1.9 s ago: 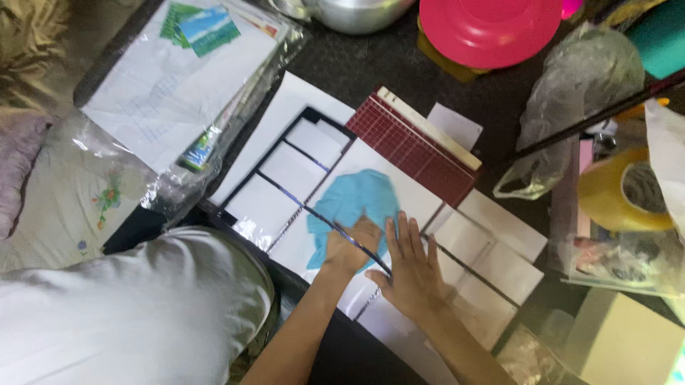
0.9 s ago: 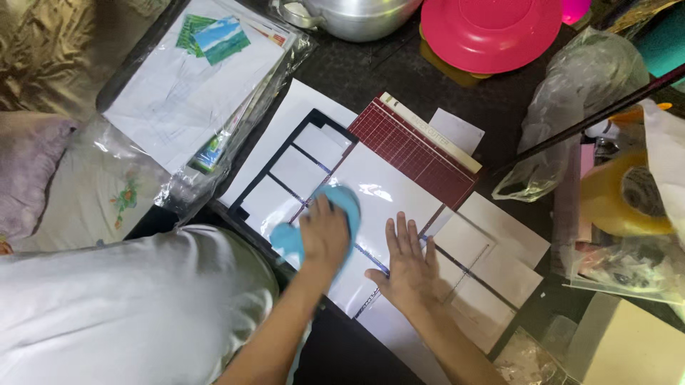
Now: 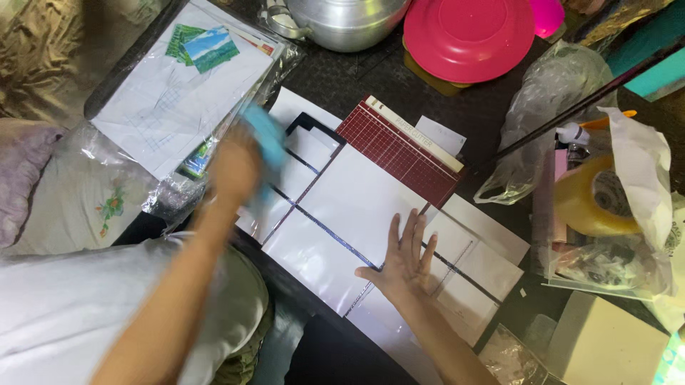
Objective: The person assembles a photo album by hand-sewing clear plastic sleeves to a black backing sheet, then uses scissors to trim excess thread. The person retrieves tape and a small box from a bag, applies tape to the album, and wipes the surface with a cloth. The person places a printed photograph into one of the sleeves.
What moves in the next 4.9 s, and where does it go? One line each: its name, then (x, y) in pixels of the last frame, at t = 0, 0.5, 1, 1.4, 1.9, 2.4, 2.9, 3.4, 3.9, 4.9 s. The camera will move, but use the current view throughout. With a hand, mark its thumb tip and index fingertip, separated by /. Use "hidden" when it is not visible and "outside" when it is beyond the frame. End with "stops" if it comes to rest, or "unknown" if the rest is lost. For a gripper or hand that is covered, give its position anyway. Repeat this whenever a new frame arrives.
light blue cloth: (262, 150) (182, 67) stops
black-edged photo album with clear sleeves: (369, 241) (373, 230) (379, 229) (380, 210) (352, 216) (388, 210) (381, 204) (387, 202) (388, 198) (409, 207)
left hand: (252, 150)/(248, 138) (196, 149)/(192, 145) (262, 211)/(209, 204) (270, 202)/(258, 183) (264, 212)/(266, 196) (300, 190)/(300, 176) (303, 174)/(310, 168) (294, 162)/(308, 158) (306, 161)/(312, 160) (287, 170)/(287, 165)
right hand: (358, 273)/(401, 216) (495, 253)/(511, 234) (514, 248)/(518, 239) (546, 236)/(517, 219) (395, 182)/(414, 193) (449, 185)/(445, 183) (462, 198)/(453, 186) (462, 196)/(460, 186) (462, 200)/(458, 193) (485, 232)/(471, 209)

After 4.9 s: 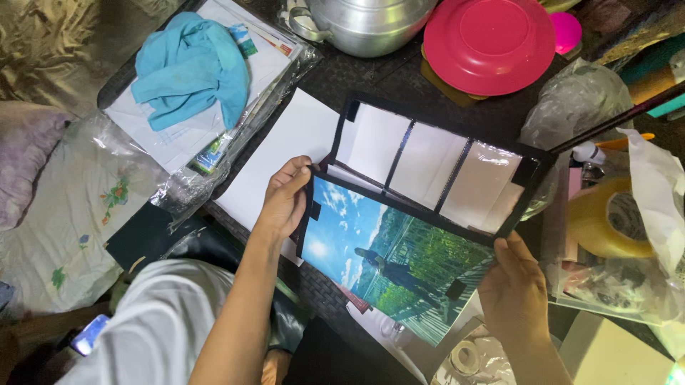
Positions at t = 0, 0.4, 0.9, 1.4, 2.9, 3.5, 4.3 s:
black-edged photo album with clear sleeves: (417, 219) (412, 217) (340, 200) (355, 199) stops
white ribbon spool: hidden hidden hidden hidden (647, 211) outside (632, 245)
small clear bag of metal parts: (608, 286) (608, 286) (608, 286) (608, 286) outside outside (631, 296)
crumpled white paper sheet: (655, 198) (655, 198) (655, 198) (655, 198) outside outside outside
left hand: (309, 170)/(310, 165) (305, 175)/(315, 175) (356, 131)/(358, 138) (565, 254)/(604, 227) (645, 255)/outside outside (636, 230)/(631, 223)
right hand: (500, 242)/(487, 220) (505, 247)/(499, 231) (492, 376)/(482, 349) (620, 312)/(675, 289) outside outside (626, 222)/(642, 198)

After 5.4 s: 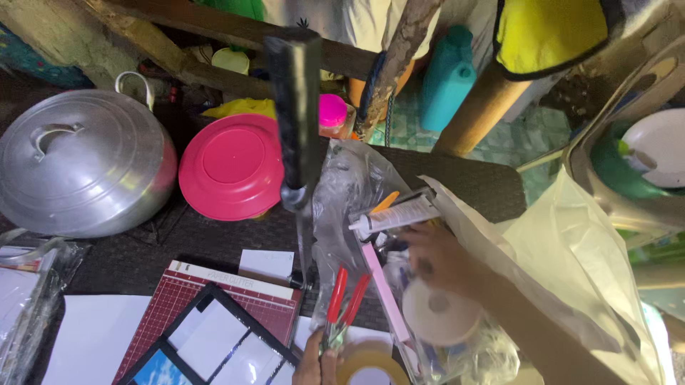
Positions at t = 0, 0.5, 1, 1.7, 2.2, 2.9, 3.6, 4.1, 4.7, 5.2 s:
white ribbon spool: (441, 310) (441, 310) (441, 310) hidden hidden hidden hidden (444, 277) (452, 290) (452, 290)
red-handled pliers: (341, 310) (345, 325) (376, 339) (378, 341) (378, 341) (378, 341) (378, 341) (378, 341) (362, 319) (383, 328)
B-7000 glue tube: (396, 215) (383, 225) (507, 210) (589, 300) (466, 305) (464, 316) (468, 319) (498, 342) (476, 344) (504, 359)
yellow lighter: hidden hidden hidden hidden hidden hidden (498, 321) (520, 335) (494, 337) outside
small clear bag of metal parts: (482, 353) (482, 353) (482, 353) (416, 252) (399, 245) (459, 260) (441, 240) hidden hidden hidden
left hand: (328, 344)/(323, 323) (334, 362)/(329, 332) (365, 355)/(367, 338) (425, 270)/(429, 236) (407, 250)/(407, 218) (448, 275)/(459, 230) (427, 261)/(451, 230) (476, 315)/(480, 260) (350, 335)/(342, 322) (392, 324)/(374, 305)
right hand: (422, 271)/(418, 267) (403, 247)/(402, 221) (511, 226)/(505, 213) (588, 310)/(583, 291) (476, 323)/(487, 304) (461, 270)/(474, 256) (497, 331)/(491, 313) (513, 330)/(515, 318) (471, 357)/(491, 311) outside

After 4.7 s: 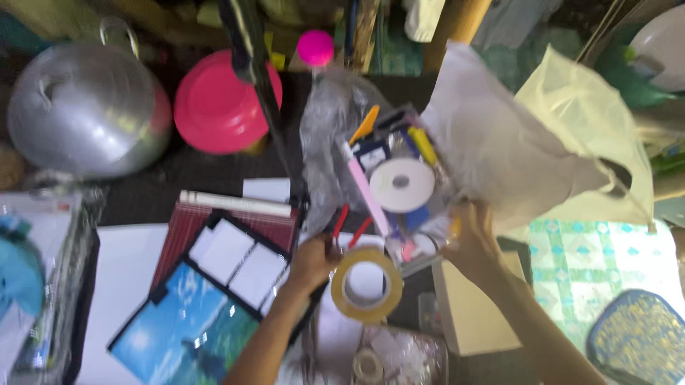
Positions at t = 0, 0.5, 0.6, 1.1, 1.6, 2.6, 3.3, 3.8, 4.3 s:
black-edged photo album with clear sleeves: (209, 305) (209, 305) (209, 305) (209, 313) (203, 358) (213, 374) (216, 367) stops
red-handled pliers: (345, 233) (348, 217) (364, 190) (350, 159) stops
B-7000 glue tube: (439, 233) (464, 241) stops
yellow lighter: (456, 227) (485, 267) (465, 289) (386, 354) (336, 380) (345, 382) (335, 381) (321, 350) (322, 361)
left hand: (338, 249)/(330, 241) (356, 214)/(341, 204) (362, 193)/(351, 182) (276, 335)/(284, 318) outside/(263, 381) outside outside/(278, 379) (276, 381)/(279, 377) (278, 380)/(282, 375)
right hand: (439, 248)/(451, 205) (474, 261)/(466, 261) (459, 278)/(450, 285) (385, 345)/(373, 344) (348, 356)/(321, 375) outside/(342, 363) (337, 384)/(315, 369) (319, 362)/(322, 349) (312, 377)/(315, 352)

